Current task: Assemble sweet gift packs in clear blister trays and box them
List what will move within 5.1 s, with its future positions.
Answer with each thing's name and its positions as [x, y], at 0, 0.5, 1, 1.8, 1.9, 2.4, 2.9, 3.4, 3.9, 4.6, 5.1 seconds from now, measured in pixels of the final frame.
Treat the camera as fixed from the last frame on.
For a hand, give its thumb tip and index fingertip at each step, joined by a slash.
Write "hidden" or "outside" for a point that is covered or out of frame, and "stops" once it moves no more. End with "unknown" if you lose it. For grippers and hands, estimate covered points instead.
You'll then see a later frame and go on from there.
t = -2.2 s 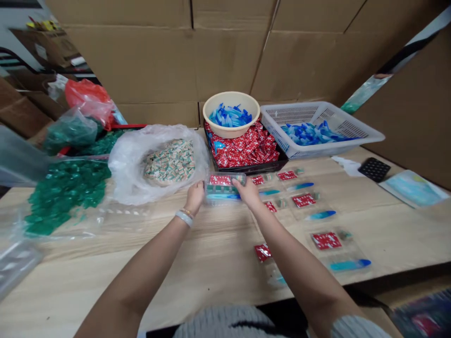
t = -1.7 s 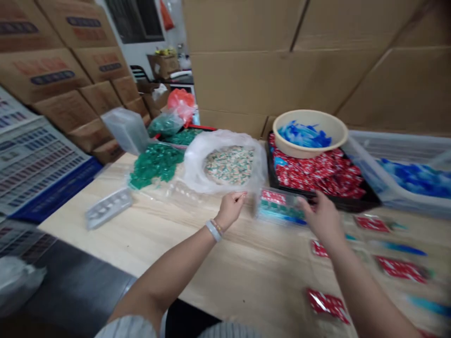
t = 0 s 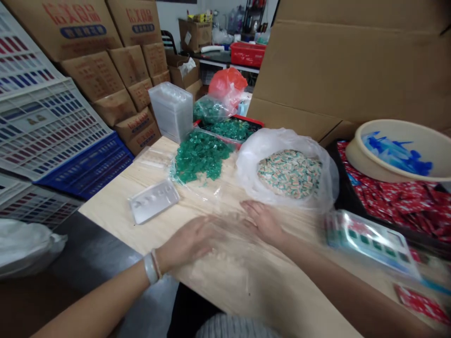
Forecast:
clear blister tray: [236, 222] [243, 223] [249, 225] stops
green square sweet: hidden hidden hidden [233, 167] [241, 184] [266, 215] [261, 222] stops
left hand: [206, 240]/[214, 228] [189, 140]/[190, 140] [201, 159]/[206, 155] [196, 157]/[199, 156] [200, 164]/[204, 164] [241, 214]/[246, 210] [247, 212]/[252, 210] [257, 214]/[257, 212] [258, 221]/[261, 227] [244, 215]/[250, 215] [258, 215]/[258, 219]
right hand: [241, 215]/[238, 205] [209, 141]/[205, 140] [210, 149]/[206, 146] [228, 170]/[229, 165] [234, 186]/[234, 182] [263, 215]/[260, 212] [265, 225]/[257, 219] [262, 221]/[257, 213] [267, 209]/[266, 213] [255, 212]/[255, 217] [257, 206]/[261, 214]

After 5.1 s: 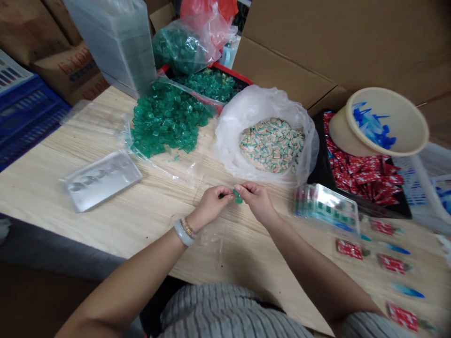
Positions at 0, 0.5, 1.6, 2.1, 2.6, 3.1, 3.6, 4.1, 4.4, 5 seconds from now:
green square sweet: [236, 193] [232, 187] [235, 194] [241, 198] [231, 193] [228, 194] stops
green square sweet: hidden hidden hidden hidden [213, 186] [217, 190] [208, 185] [208, 170] [222, 178] [220, 186]
left hand: [235, 197]/[235, 200] [233, 193]/[232, 198] [239, 199]/[237, 194] [238, 193]/[234, 194] [215, 189]/[222, 182] [218, 194]/[224, 188] [207, 184]/[214, 179] [211, 167]/[212, 167] [224, 176]/[222, 185] [201, 173]/[207, 168]
right hand: [235, 187]/[238, 195] [238, 192]/[236, 196] [254, 192]/[247, 190] [238, 201]/[235, 196] [229, 196]/[228, 194] [231, 187]/[228, 191] [235, 102]/[228, 101] [215, 137]/[209, 136] [222, 179]/[222, 180] [219, 192]/[219, 192]

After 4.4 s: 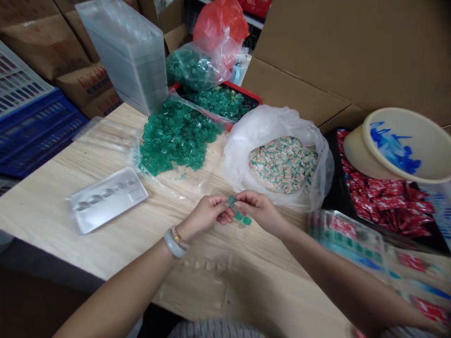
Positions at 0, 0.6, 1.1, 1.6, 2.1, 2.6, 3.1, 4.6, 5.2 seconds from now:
green square sweet: [232, 201] [228, 207] [226, 212] stops
left hand: [235, 202]/[232, 211] [210, 194]/[216, 188] [210, 205]/[218, 200] [226, 219]/[218, 208] [225, 218]/[219, 208] [228, 217]/[221, 207] [228, 219]/[221, 207] [190, 131]/[193, 130] [204, 214]/[202, 217]
right hand: [233, 205]/[232, 205] [228, 215]/[227, 214] [226, 218]/[225, 207] [229, 207]/[229, 209] [241, 212]/[241, 210] [246, 221]/[232, 216] [253, 224]/[245, 221] [206, 136]/[201, 132] [215, 205]/[213, 205]

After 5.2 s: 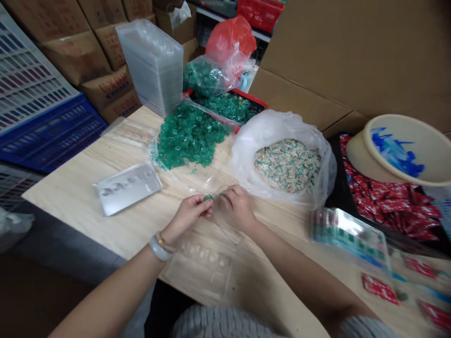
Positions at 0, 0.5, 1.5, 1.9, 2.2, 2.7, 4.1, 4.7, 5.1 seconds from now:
clear blister tray: [201, 266] [201, 266] [204, 266] [212, 252] stops
green square sweet: [208, 198] [212, 200] [218, 193] stops
left hand: [215, 201]/[212, 205] [210, 197]/[213, 202] [209, 261]/[216, 239] [200, 195]/[204, 182] [191, 125]/[191, 121] [188, 117]/[189, 112] [198, 238]/[199, 236] [201, 237]/[205, 230] [225, 250]/[230, 237]
right hand: [223, 197]/[221, 198] [218, 196]/[219, 197] [222, 205]/[221, 206] [226, 184]/[224, 180] [217, 132]/[212, 132] [204, 129]/[204, 124] [206, 242]/[202, 241] [210, 243]/[207, 233] [224, 248]/[220, 238]

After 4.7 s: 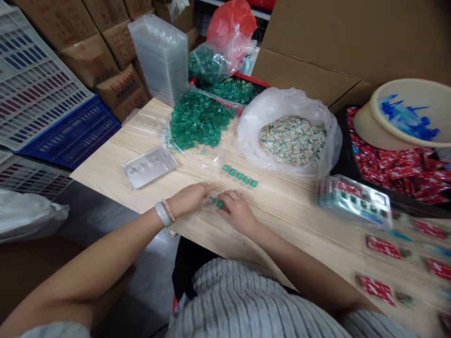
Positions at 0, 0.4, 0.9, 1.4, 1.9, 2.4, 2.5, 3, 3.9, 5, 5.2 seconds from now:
green square sweet: hidden [234, 200] [234, 202] [221, 205] [222, 208] [224, 207] [226, 207] [224, 188] [262, 199] [240, 214] [232, 216]
left hand: [214, 199]/[217, 194] [235, 203]/[238, 194] [234, 206]/[236, 198] [221, 206]/[224, 201] [221, 210]/[226, 202] [223, 212]/[227, 199] [226, 212]/[228, 197] [226, 189]/[228, 184] [240, 79]/[240, 73] [229, 224]/[232, 221] [225, 223]/[230, 219]
right hand: [222, 206]/[219, 199] [234, 206]/[230, 197] [242, 208]/[236, 201] [238, 211]/[235, 208] [232, 214]/[227, 209] [228, 214]/[224, 208] [229, 211]/[225, 206] [227, 194]/[222, 186] [265, 201]/[263, 201] [244, 218]/[238, 217] [237, 217]/[234, 218]

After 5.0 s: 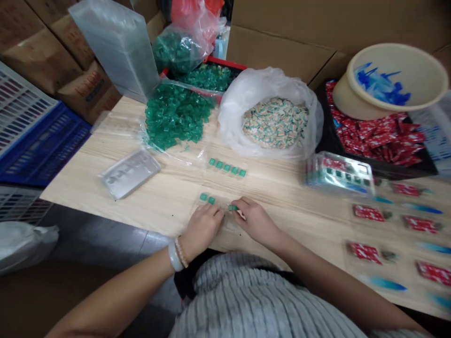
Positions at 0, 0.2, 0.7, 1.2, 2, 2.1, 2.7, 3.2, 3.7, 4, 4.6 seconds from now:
green square sweet: [232, 207] [224, 211] [226, 206] [223, 204] [225, 205] stops
left hand: [221, 220]/[224, 216] [217, 220]/[222, 214] [226, 211]/[225, 210] [223, 199]/[222, 207] [204, 200]/[207, 209] [205, 200]/[207, 207] [172, 137]/[170, 147] [186, 111]/[188, 109] [170, 110]/[165, 120] [165, 103]/[166, 114] [186, 116]/[180, 116]
right hand: [235, 211]/[230, 210] [229, 211]/[227, 212] [230, 212]/[223, 202] [227, 208]/[223, 207] [220, 204]/[220, 204] [219, 205]/[220, 203] [224, 173]/[226, 180] [189, 93]/[183, 94] [190, 102]/[183, 100] [181, 105]/[181, 105] [187, 114]/[189, 112]

